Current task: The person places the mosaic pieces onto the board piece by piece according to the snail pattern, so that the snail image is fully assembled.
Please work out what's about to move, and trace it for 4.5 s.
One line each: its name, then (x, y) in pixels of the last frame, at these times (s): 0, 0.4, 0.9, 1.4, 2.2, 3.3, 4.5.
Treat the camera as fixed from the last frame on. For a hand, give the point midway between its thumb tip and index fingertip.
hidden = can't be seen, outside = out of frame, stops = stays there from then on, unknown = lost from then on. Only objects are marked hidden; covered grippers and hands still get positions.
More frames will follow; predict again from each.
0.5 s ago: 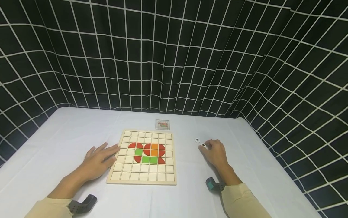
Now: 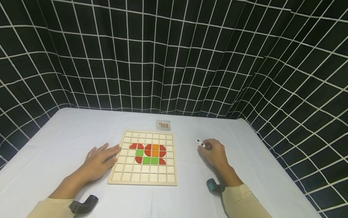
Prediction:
white round eye piece with black dot: (202, 144) (192, 138) (173, 130) (152, 129) (142, 136) (141, 140) (141, 140)
right hand: (204, 145) (194, 138) (176, 131) (154, 129) (143, 136) (144, 139) (189, 124)

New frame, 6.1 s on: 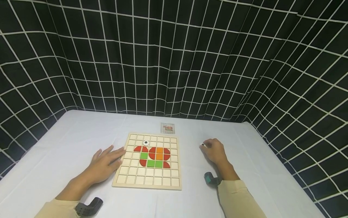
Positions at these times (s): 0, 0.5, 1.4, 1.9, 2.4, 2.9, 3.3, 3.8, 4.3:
white round eye piece with black dot: (203, 144) (199, 140) (174, 131) (150, 132) (141, 136) (140, 140) stops
right hand: (206, 144) (202, 140) (176, 132) (152, 133) (143, 136) (141, 141) stops

